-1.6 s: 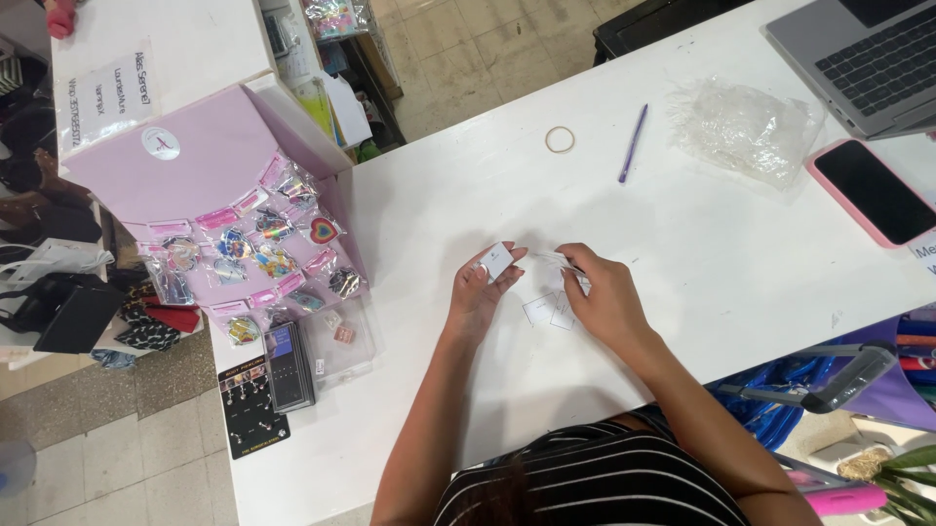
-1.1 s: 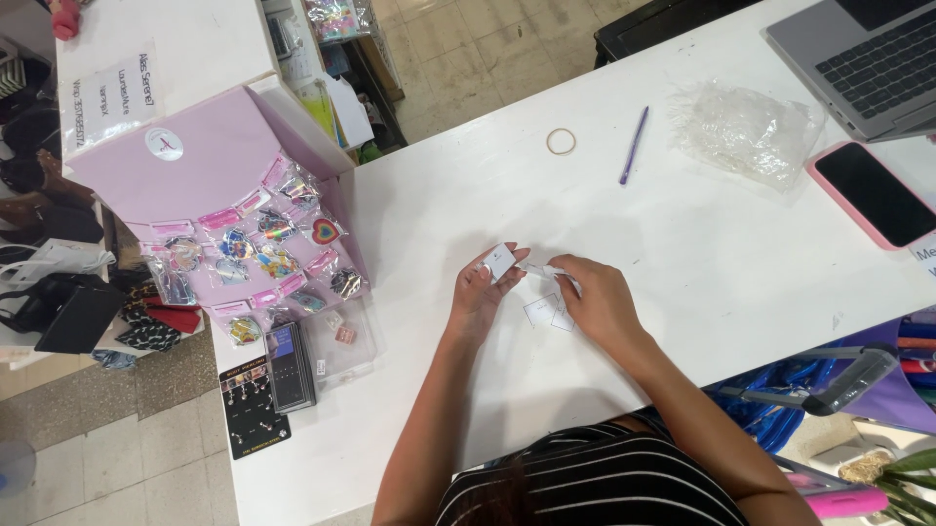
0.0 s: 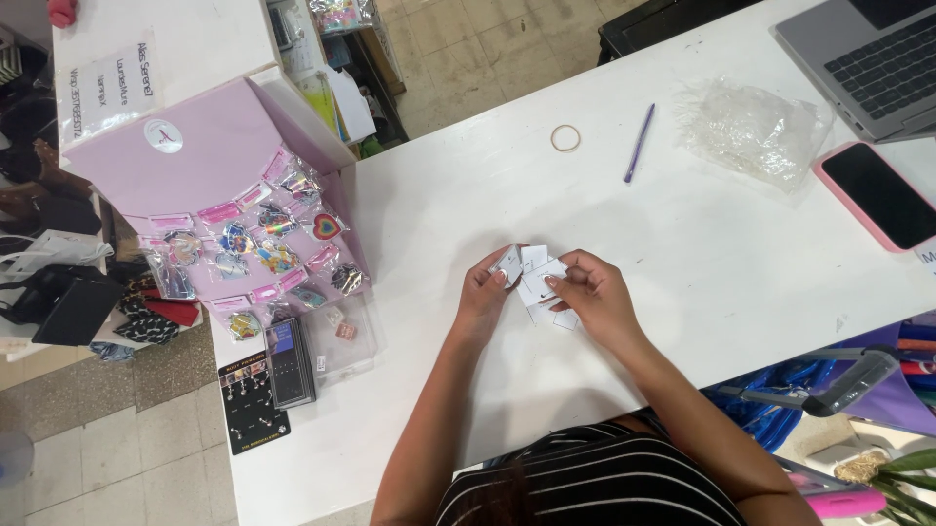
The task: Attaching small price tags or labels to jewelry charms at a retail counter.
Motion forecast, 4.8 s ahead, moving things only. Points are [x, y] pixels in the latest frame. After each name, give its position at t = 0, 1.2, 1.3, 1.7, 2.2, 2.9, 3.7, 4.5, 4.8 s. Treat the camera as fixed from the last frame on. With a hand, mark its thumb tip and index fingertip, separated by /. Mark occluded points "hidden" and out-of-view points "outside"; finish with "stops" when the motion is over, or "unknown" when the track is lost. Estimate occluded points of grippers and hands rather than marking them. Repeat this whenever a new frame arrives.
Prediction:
stack of small white tags: [507, 264] [508, 261] [506, 260] [511, 264] [518, 274] [521, 274] [526, 290] [532, 299] [537, 307]
left hand: [509, 264]/[520, 243] [507, 260]/[519, 240] [505, 258]/[517, 238] [511, 264]/[527, 241] [530, 292]/[546, 253] [526, 276]/[540, 250] [510, 281]/[550, 273] [528, 296]/[552, 288] [536, 301]/[548, 294]
right hand: [548, 282]/[546, 273] [563, 273]/[561, 271] [563, 269]/[562, 270] [552, 270]/[547, 282] [542, 280]/[537, 293] [543, 278]/[556, 290] [538, 298]/[532, 286] [539, 308]/[526, 280] [533, 317]/[516, 290]

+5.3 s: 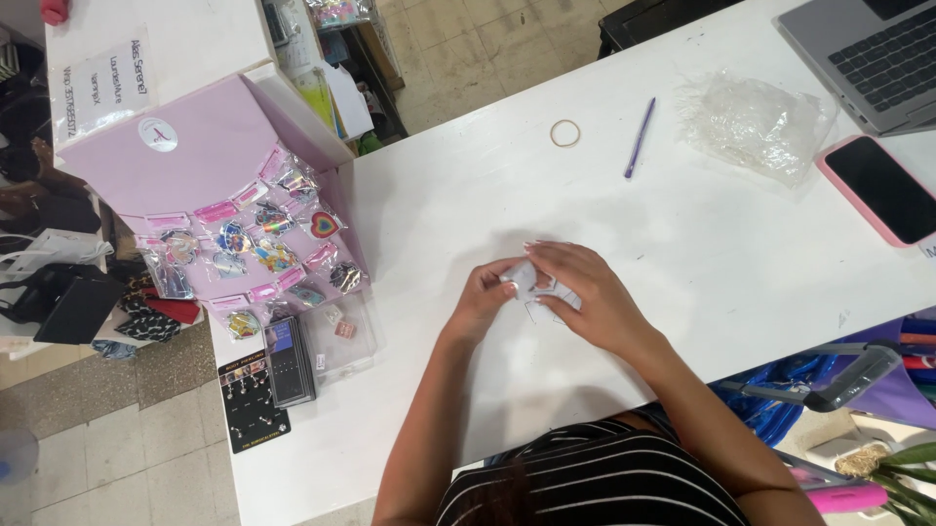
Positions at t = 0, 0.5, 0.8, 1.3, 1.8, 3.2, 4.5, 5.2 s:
stack of small white tags: [519, 276] [506, 268] [507, 267] [504, 263] [519, 275] [504, 258] [527, 281] [522, 293]
small white paper tag: hidden hidden [549, 268] [547, 267] [534, 286] [546, 259] [530, 281] hidden
left hand: [527, 282]/[543, 263] [491, 272]/[526, 253] [489, 269]/[524, 249] [484, 266]/[520, 246] [515, 278]/[545, 262] [489, 259]/[516, 239] [518, 277]/[547, 262] [504, 292]/[534, 283]
right hand: [538, 296]/[523, 255] [550, 291]/[551, 270] [552, 283]/[553, 280] [552, 281]/[555, 258] [551, 276]/[540, 267] [544, 279]/[564, 247] [521, 304]/[534, 263] [531, 302]/[520, 278]

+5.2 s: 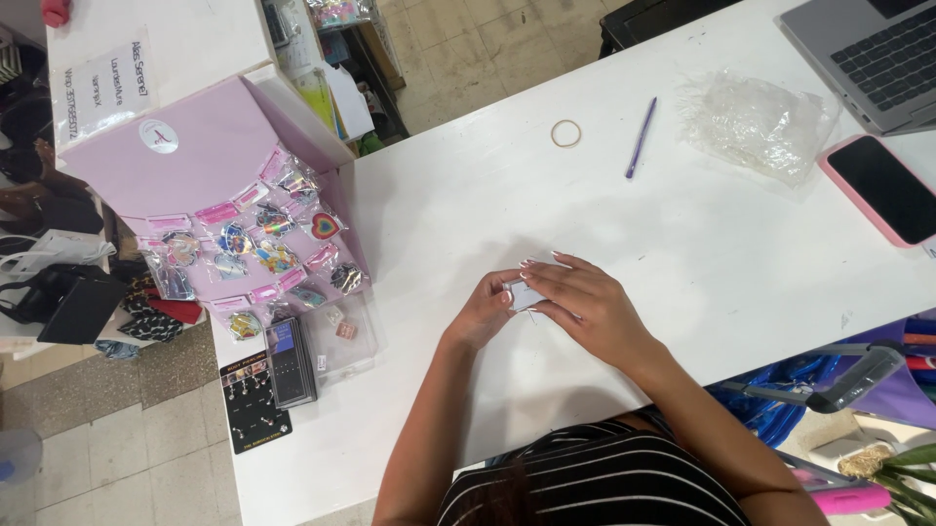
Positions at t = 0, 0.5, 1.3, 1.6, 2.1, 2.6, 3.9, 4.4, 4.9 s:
stack of small white tags: [524, 294] [528, 300] [526, 312] [530, 310] [524, 293] [499, 261] [511, 267] [514, 281] [518, 299]
small white paper tag: hidden hidden hidden hidden hidden [548, 269] [551, 268] [537, 280] [524, 297]
left hand: [505, 293]/[535, 283] [514, 297]/[546, 286] [528, 312]/[543, 305] [520, 316]/[547, 301] [522, 304]/[554, 277] [479, 266]/[517, 242] [497, 268]/[529, 246] [505, 277]/[539, 256] [498, 300]/[543, 277]
right hand: [533, 303]/[521, 278] [533, 310]/[523, 283] [527, 321]/[513, 295] [532, 317]/[518, 290] [537, 303]/[530, 264] [552, 305]/[556, 257] [571, 271]/[556, 251] [559, 285]/[556, 281] [544, 300]/[536, 304]

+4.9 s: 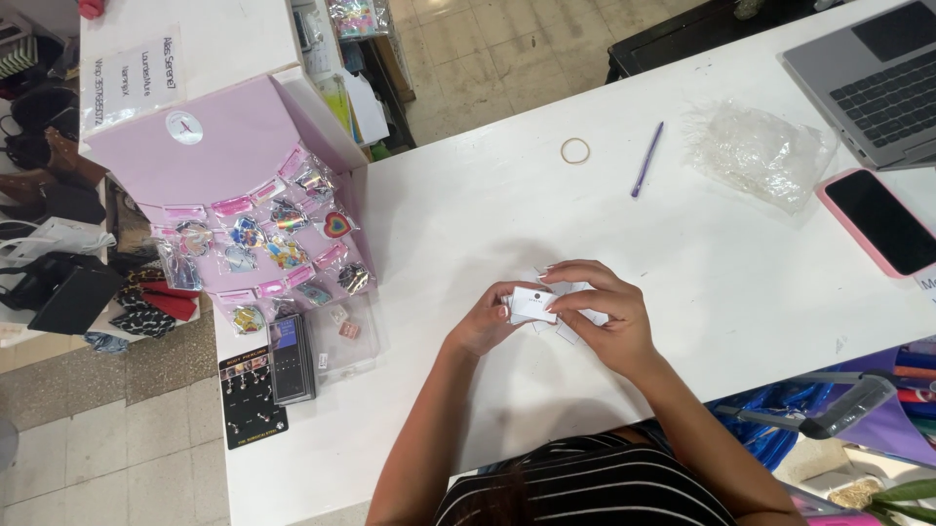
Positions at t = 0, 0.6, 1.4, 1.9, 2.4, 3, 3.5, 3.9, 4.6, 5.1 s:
stack of small white tags: [526, 305] [527, 304] [540, 316] [506, 275] [508, 275] [506, 273] [525, 291] [519, 292] [522, 300] [526, 309]
small white paper tag: hidden hidden hidden hidden [546, 285] [554, 285] [552, 294] [525, 292] [525, 298] hidden
left hand: [506, 306]/[550, 287] [510, 304]/[546, 285] [537, 319]/[557, 305] [485, 277]/[524, 257] [486, 277]/[527, 259] [486, 275]/[524, 257] [514, 291]/[548, 277] [506, 289]/[540, 274] [508, 295]/[546, 281] [513, 304]/[549, 290]
right hand: [553, 307]/[546, 310] [543, 310]/[536, 299] [541, 328]/[525, 297] [554, 318]/[545, 283] [541, 298]/[552, 272] [554, 296]/[555, 288] [564, 294]/[559, 286] [540, 306]/[529, 307] [552, 310]/[540, 311] [534, 319]/[532, 295]

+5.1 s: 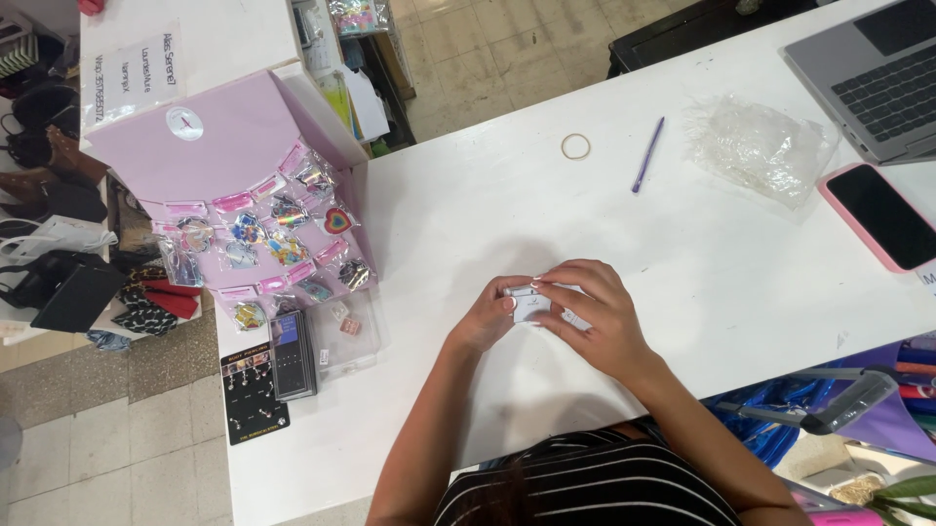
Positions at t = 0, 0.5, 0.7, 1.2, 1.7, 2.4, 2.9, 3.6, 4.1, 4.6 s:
stack of small white tags: [528, 302] [532, 306] [531, 306] [529, 305] [532, 307] [526, 291] [530, 282] stops
left hand: [514, 298]/[551, 284] [525, 303]/[562, 296] [523, 302]/[565, 291] [525, 303]/[557, 294] [519, 310]/[562, 290] [521, 294]/[550, 275] [527, 281]/[550, 265] [525, 281]/[554, 269] [521, 278]/[551, 268] [513, 274]/[547, 266]
right hand: [535, 312]/[533, 288] [535, 318]/[531, 285] [534, 317]/[534, 282] [532, 315]/[528, 289] [538, 314]/[549, 259] [560, 320]/[554, 293] [560, 318]/[557, 282] [583, 313]/[566, 287] [580, 314]/[561, 285] [580, 309]/[556, 276]

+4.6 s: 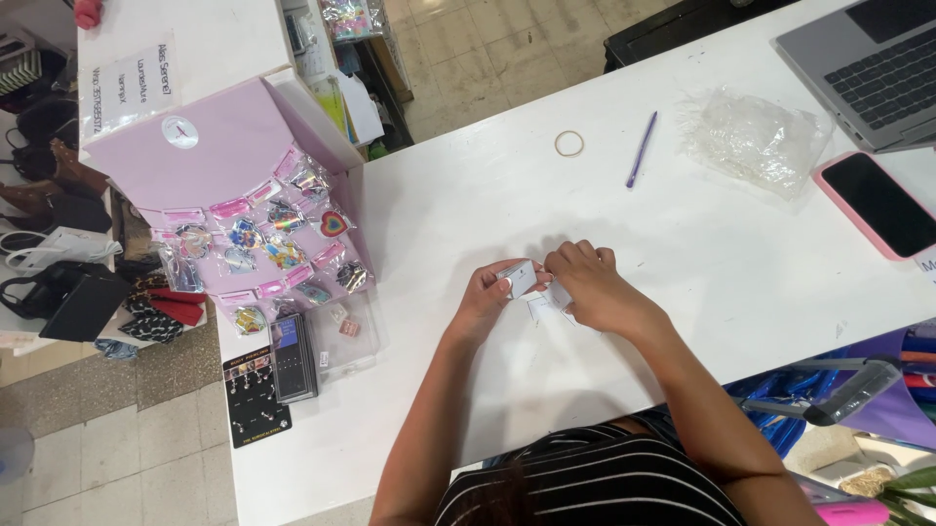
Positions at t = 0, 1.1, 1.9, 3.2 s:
stack of small white tags: [519, 279] [514, 276] [523, 297] [525, 303]
small white paper tag: [559, 294] [518, 276] hidden hidden
left hand: [506, 272]/[541, 263] [500, 277]/[530, 255] [512, 295]/[541, 286] [524, 300]/[546, 291]
right hand: [576, 306]/[550, 273] [532, 279]/[536, 257] [530, 307]/[512, 275] [533, 312]/[511, 286]

